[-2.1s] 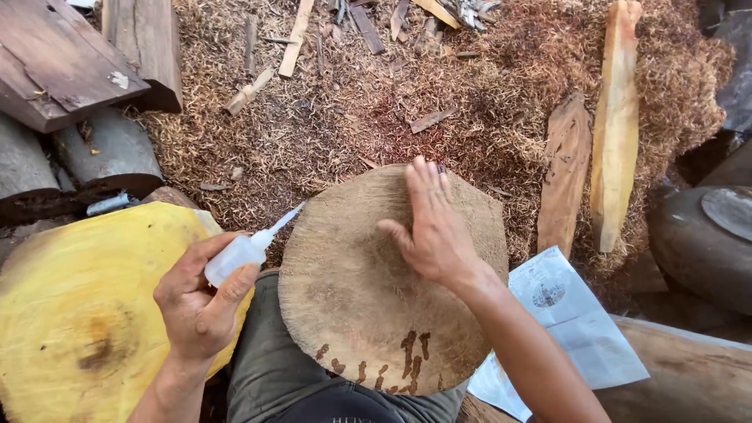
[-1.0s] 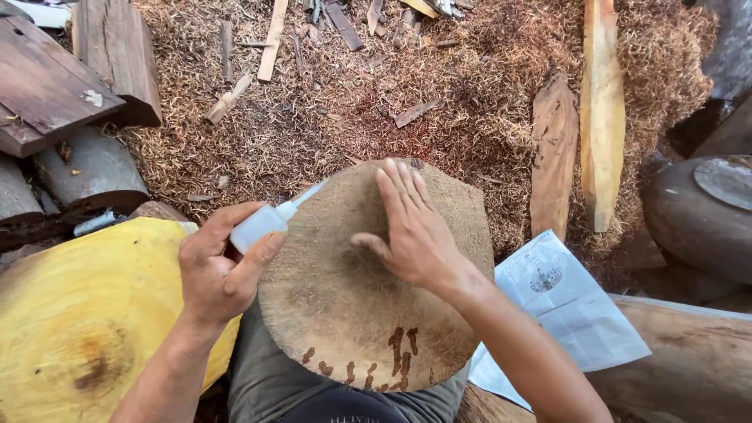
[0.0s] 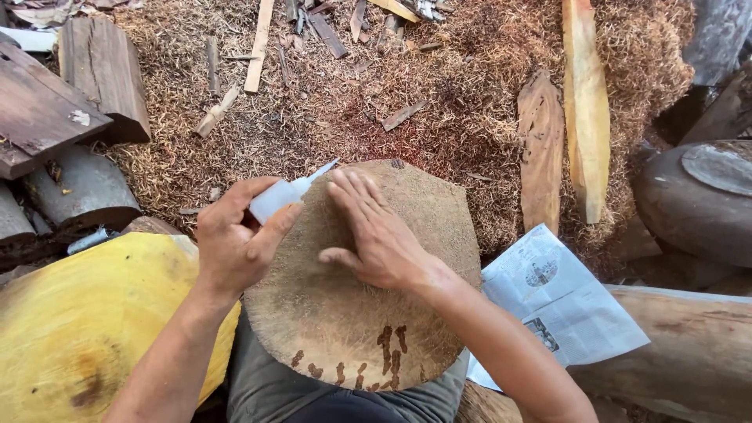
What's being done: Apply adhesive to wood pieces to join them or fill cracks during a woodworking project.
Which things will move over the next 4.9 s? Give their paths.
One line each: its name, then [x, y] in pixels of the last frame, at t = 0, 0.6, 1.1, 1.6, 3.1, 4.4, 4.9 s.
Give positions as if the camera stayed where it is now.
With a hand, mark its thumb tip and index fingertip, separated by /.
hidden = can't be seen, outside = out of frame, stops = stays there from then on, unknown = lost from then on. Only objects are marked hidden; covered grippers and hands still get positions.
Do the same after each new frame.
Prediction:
small white plastic glue bottle with nozzle: [277, 200] [321, 186] [321, 184] [329, 188] [262, 186] [181, 292] [257, 225]
left hand: [293, 205]/[279, 183] [338, 189]/[322, 176] [336, 188]/[321, 174] [343, 189]/[328, 177] [283, 191]/[270, 177] [195, 296]/[179, 272] [271, 229]/[255, 203]
right hand: [323, 256]/[344, 178] [504, 279]/[522, 240] [496, 289]/[511, 254] [496, 288]/[512, 254] [502, 283]/[515, 248] [302, 276]/[319, 185] [306, 276]/[324, 192]

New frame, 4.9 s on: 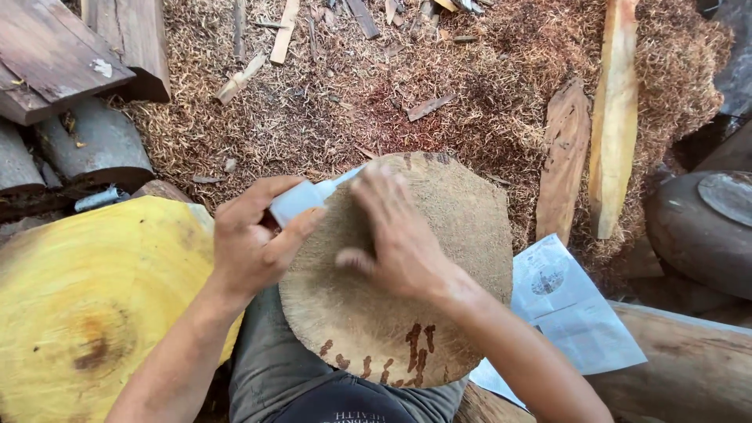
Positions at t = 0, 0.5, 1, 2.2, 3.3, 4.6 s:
small white plastic glue bottle with nozzle: [298, 202] [336, 173] [299, 170] [297, 196] [296, 195] [284, 274]
left hand: [313, 208]/[298, 179] [355, 182]/[339, 162] [323, 181]/[306, 157] [316, 204]/[299, 182] [314, 199]/[297, 178] [302, 286]/[273, 252]
right hand: [338, 259]/[363, 176] [491, 278]/[499, 231] [566, 293]/[550, 256] [550, 301]/[518, 264] [549, 295]/[521, 260] [498, 304]/[515, 270]

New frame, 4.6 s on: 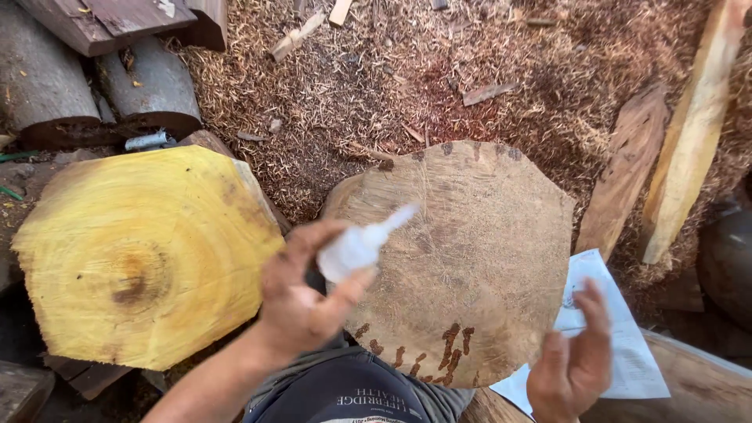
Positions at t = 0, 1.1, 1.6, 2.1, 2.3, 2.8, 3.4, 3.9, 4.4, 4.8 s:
small white plastic glue bottle with nozzle: [351, 250] [456, 215] [460, 220] [446, 211] [456, 208] [464, 208] [459, 211] [439, 221] [445, 213] [450, 206]
left hand: [367, 266]/[345, 226] [309, 345]/[298, 303] [330, 289]/[315, 253] [330, 271]/[311, 234] [330, 271]/[311, 233] stops
right hand: [553, 326]/[577, 295] [436, 220]/[462, 198] [442, 222]/[465, 204] [432, 217]/[448, 198] [440, 209]/[458, 193] [446, 205]/[460, 195] [443, 208]/[458, 195] [421, 222]/[438, 205] [427, 212]/[444, 196] [431, 207]/[446, 193]

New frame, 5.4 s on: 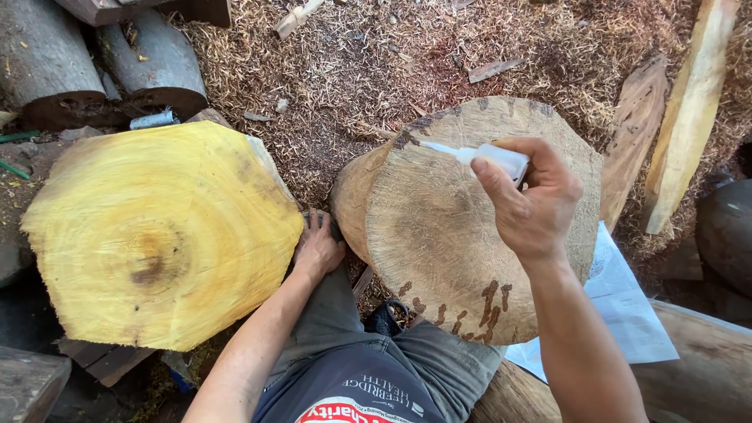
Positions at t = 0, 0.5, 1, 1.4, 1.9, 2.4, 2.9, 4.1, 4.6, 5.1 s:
small white plastic glue bottle with nozzle: [499, 163] [470, 180] [481, 183] [484, 171] [483, 182] [467, 198] [493, 213] [478, 217] [468, 224] [480, 227]
right hand: [479, 161]/[493, 151] [452, 184]/[465, 163] [460, 180]/[471, 166] [463, 169]/[475, 155] [463, 182]/[473, 167] [446, 199]/[458, 182] [477, 214]/[486, 196] [457, 220]/[466, 202] [448, 229]/[459, 209] [460, 230]/[472, 211]

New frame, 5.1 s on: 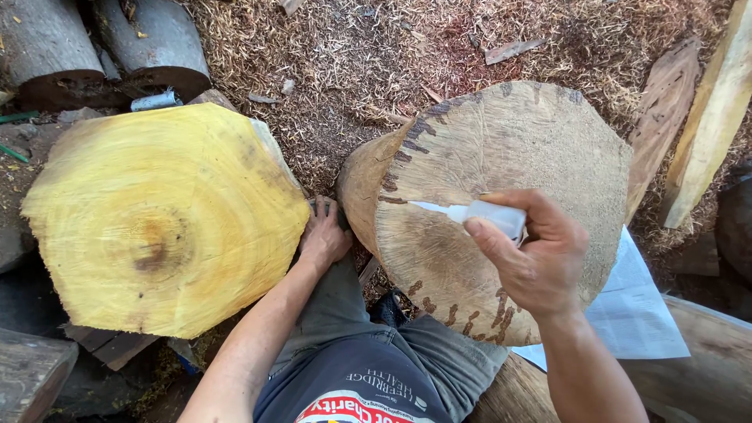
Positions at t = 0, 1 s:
small white plastic glue bottle with nozzle: [493, 221] [481, 236]
right hand: [472, 224]/[485, 204] [458, 242]/[472, 218]

